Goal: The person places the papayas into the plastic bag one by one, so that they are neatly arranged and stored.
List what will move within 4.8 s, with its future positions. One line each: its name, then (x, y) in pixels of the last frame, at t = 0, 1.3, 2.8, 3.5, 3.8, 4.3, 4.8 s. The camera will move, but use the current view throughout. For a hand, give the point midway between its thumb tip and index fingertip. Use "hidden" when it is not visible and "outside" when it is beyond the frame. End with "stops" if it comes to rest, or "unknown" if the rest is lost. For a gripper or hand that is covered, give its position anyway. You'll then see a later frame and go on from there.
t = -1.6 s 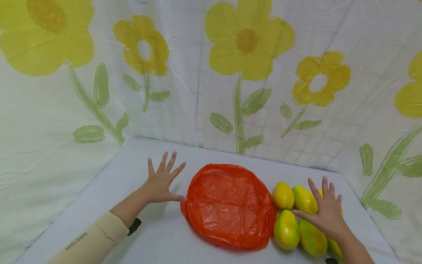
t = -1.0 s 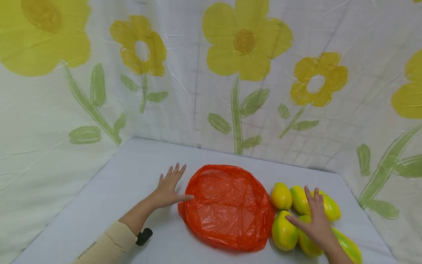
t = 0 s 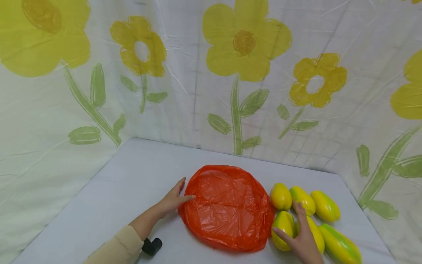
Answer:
yellow-green papaya: (284, 231) (279, 229) (280, 222) (267, 205) (254, 193) (232, 180) (218, 177)
right hand: (282, 213) (274, 216) (275, 210) (264, 193) (250, 182) (229, 170) (215, 167)

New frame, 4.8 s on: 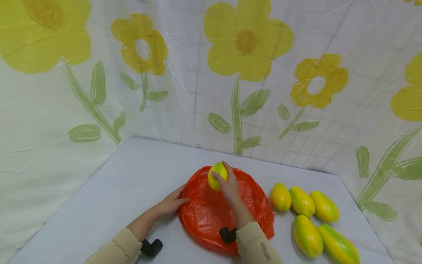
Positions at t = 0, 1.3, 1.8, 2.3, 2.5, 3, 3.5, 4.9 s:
yellow-green papaya: (218, 177) (206, 181) stops
right hand: (215, 167) (208, 172) (206, 173) (203, 174) (202, 174) (205, 173) (218, 167) (278, 173)

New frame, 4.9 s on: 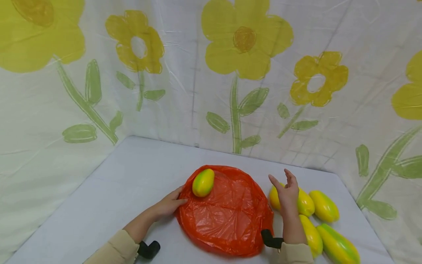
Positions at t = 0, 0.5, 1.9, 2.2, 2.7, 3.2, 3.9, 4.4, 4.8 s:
yellow papaya: (277, 197) (277, 197) (276, 191) (276, 191) (277, 187) (264, 181) (238, 177) (224, 180) (222, 182)
right hand: (277, 173) (282, 177) (274, 187) (275, 186) (277, 179) (265, 173) (239, 170) (224, 172) (222, 173)

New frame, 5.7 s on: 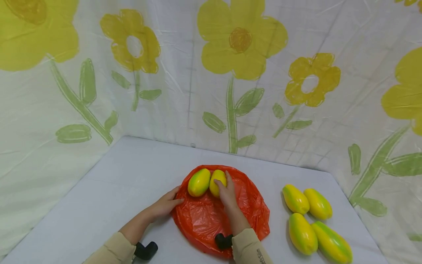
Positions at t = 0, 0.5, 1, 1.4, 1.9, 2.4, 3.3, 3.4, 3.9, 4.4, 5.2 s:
right hand: (218, 175) (228, 173) (244, 178) (262, 187) (291, 196) (307, 205) (300, 212) (299, 212) (296, 214) (291, 219) (290, 223)

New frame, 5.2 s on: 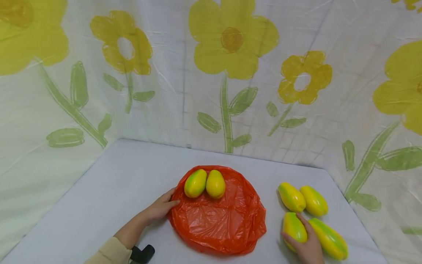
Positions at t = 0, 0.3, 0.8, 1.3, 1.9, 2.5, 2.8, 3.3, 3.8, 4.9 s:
yellow-green papaya: (295, 232) (295, 232) (296, 231) (297, 228) (285, 208) (266, 192) (252, 185) (238, 180) (236, 182) (234, 186)
right hand: (287, 221) (287, 222) (288, 221) (290, 218) (278, 199) (261, 184) (246, 177) (233, 173) (231, 175) (229, 178)

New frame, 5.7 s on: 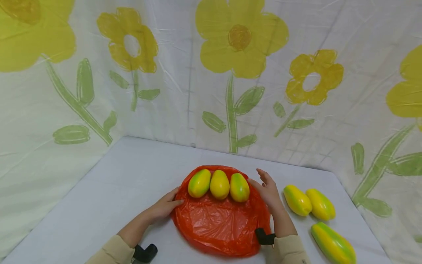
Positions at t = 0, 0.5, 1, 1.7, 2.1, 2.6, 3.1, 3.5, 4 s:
right hand: (251, 174) (269, 171) (289, 173) (300, 179) (299, 182) (287, 188) (285, 191) (286, 191) (288, 189)

